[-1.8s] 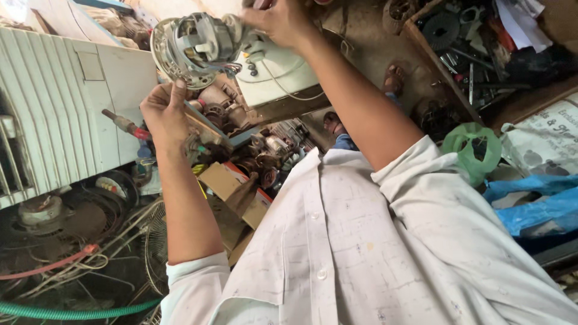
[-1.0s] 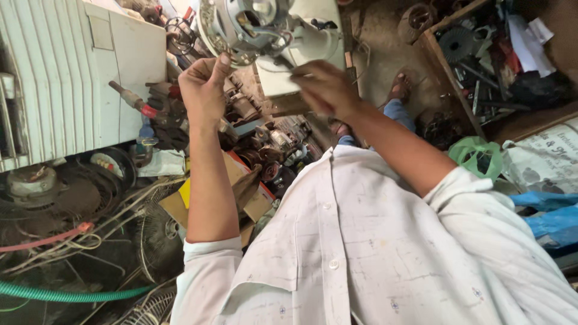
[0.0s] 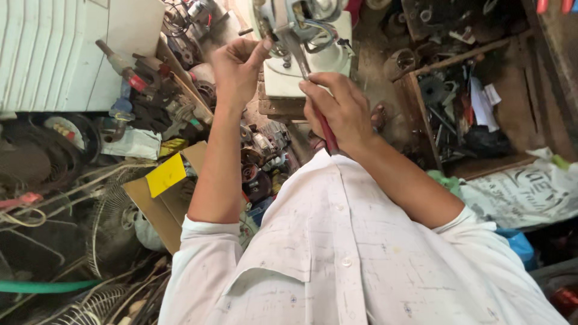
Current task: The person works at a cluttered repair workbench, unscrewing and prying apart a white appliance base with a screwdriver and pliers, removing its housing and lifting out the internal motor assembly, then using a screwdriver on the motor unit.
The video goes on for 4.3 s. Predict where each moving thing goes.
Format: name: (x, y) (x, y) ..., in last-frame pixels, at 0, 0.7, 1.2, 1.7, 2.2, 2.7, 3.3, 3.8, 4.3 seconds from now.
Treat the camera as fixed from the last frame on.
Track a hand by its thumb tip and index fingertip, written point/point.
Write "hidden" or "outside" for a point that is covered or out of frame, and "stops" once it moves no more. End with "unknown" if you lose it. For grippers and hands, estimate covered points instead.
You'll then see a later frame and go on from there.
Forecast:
white table fan with exposed motor: (298, 16) (300, 20) (301, 18) (291, 39) (285, 60) (284, 58) (286, 55) (285, 53) (286, 61)
red-handled paintbrush: (312, 90) (378, 40) (371, 9) outside outside (342, 12) (330, 3) outside outside
left hand: (268, 41)/(267, 50) (269, 41)/(265, 52) (264, 45)/(260, 56) (251, 77)/(249, 82) (247, 105)/(245, 108) (250, 104)/(247, 109) (251, 102)/(249, 106) (252, 102)/(251, 102) (247, 111)/(246, 109)
right hand: (309, 98)/(303, 82) (366, 45)/(368, 37) unknown

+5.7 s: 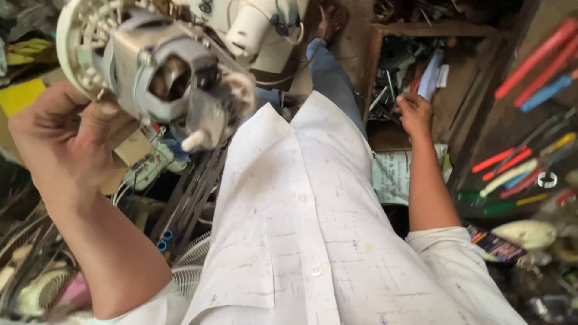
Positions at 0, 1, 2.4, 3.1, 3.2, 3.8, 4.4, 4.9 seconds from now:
white table fan with exposed motor: (163, 70) (168, 44) (168, 44) (175, 33) (176, 26) (142, 75) (139, 65) (180, 46)
large green-handled screwdriver: outside outside outside (455, 94) (420, 86) outside outside outside
left hand: (108, 100)/(107, 96) (69, 28)/(65, 10) outside outside outside outside outside outside
right hand: (397, 93)/(401, 90) (472, 107)/(481, 101) outside (442, 87)/(455, 70) (417, 82)/(428, 63) outside outside outside

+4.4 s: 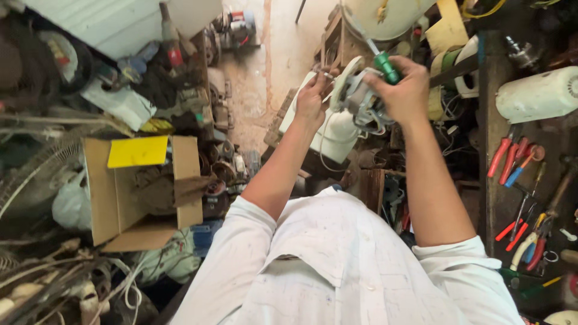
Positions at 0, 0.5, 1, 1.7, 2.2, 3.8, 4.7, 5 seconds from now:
white table fan with exposed motor: (361, 97) (369, 100) (372, 99) (365, 100) (365, 100) (369, 100) (375, 99) (377, 98)
large green-handled screwdriver: (377, 52) (395, 53) (400, 63) (396, 68) hidden (405, 144) (409, 142) (420, 132)
left hand: (322, 68)/(331, 65) (332, 71)/(340, 68) (335, 76)/(342, 71) (330, 73)/(339, 72) (319, 72)/(315, 65) (345, 130)/(342, 77) unknown
right hand: (366, 76)/(378, 68) (384, 79)/(393, 66) (387, 80)/(397, 67) (379, 84)/(389, 70) (392, 68)/(394, 72) (402, 159)/(412, 147) (405, 158)/(397, 143) (421, 152)/(407, 134)

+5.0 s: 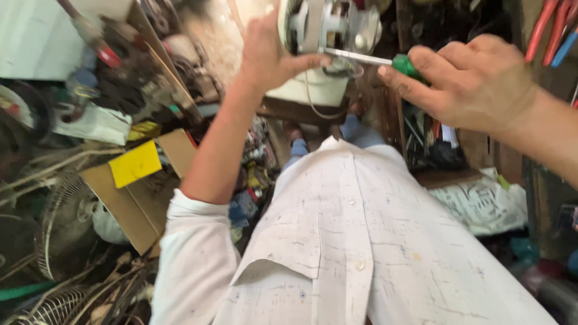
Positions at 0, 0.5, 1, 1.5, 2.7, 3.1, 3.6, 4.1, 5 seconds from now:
white table fan with exposed motor: (327, 27) (327, 19) (324, 16) (324, 17) (325, 19) (323, 19) (324, 25) (323, 30) (291, 28)
large green-handled screwdriver: (390, 63) (381, 42) (377, 40) (380, 49) (380, 47) (348, 57) (383, 74) (376, 70) (335, 67)
left hand: (328, 64)/(301, 11) (327, 45)/outside (325, 47)/outside (326, 46)/outside (324, 48)/outside (321, 46)/outside (332, 64)/outside (329, 63)/outside (285, 60)/outside
right hand: (406, 81)/(381, 64) (403, 58)/(396, 31) (391, 57)/(389, 34) (384, 66)/(388, 41) (381, 62)/(395, 45) (364, 71)/(362, 50) (392, 89)/(401, 67) (387, 86)/(393, 63) (340, 80)/(355, 73)

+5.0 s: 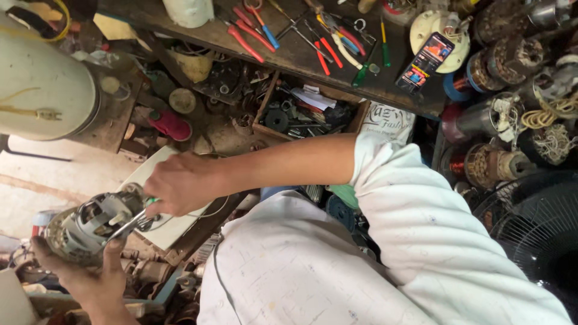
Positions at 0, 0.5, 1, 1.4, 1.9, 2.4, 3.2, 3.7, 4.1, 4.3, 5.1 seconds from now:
white table fan with exposed motor: (95, 226) (94, 226) (94, 225) (90, 226) (89, 231) (108, 211) (107, 209) (110, 208) (105, 203) stops
large green-handled screwdriver: (142, 214) (134, 217) (137, 218) (129, 222) (141, 215) (158, 200) (150, 199) (150, 195) (131, 196) (133, 193) (143, 190)
left hand: (118, 242)/(36, 239) (113, 245)/(33, 243) (112, 243)/(32, 240) (115, 239)/(34, 242) (116, 239)/(35, 249) (130, 225)/(38, 231) (128, 222)/(37, 230) (133, 223)/(40, 230) (125, 219)/(32, 227) stops
right hand: (154, 216)/(163, 197) (148, 211)/(154, 197) (152, 216)/(160, 201) (156, 203)/(141, 200) (155, 212)/(153, 196) (170, 202)/(163, 188) (173, 190)/(160, 196) (164, 196)/(149, 185) (157, 187)/(131, 184) (154, 192)/(137, 182) (158, 189)/(142, 178)

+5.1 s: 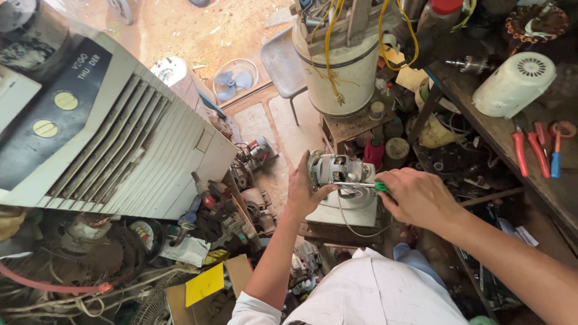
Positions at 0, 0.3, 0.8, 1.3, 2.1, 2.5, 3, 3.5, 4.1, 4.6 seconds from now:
right hand: (382, 193)/(380, 180) (381, 201)/(382, 185) (385, 204)/(386, 190) (383, 200)/(385, 192) (385, 193)/(381, 182) (388, 193)/(381, 181) (385, 198)/(383, 183) (383, 201)/(384, 187) (380, 191)/(382, 177) (386, 191)/(378, 178)

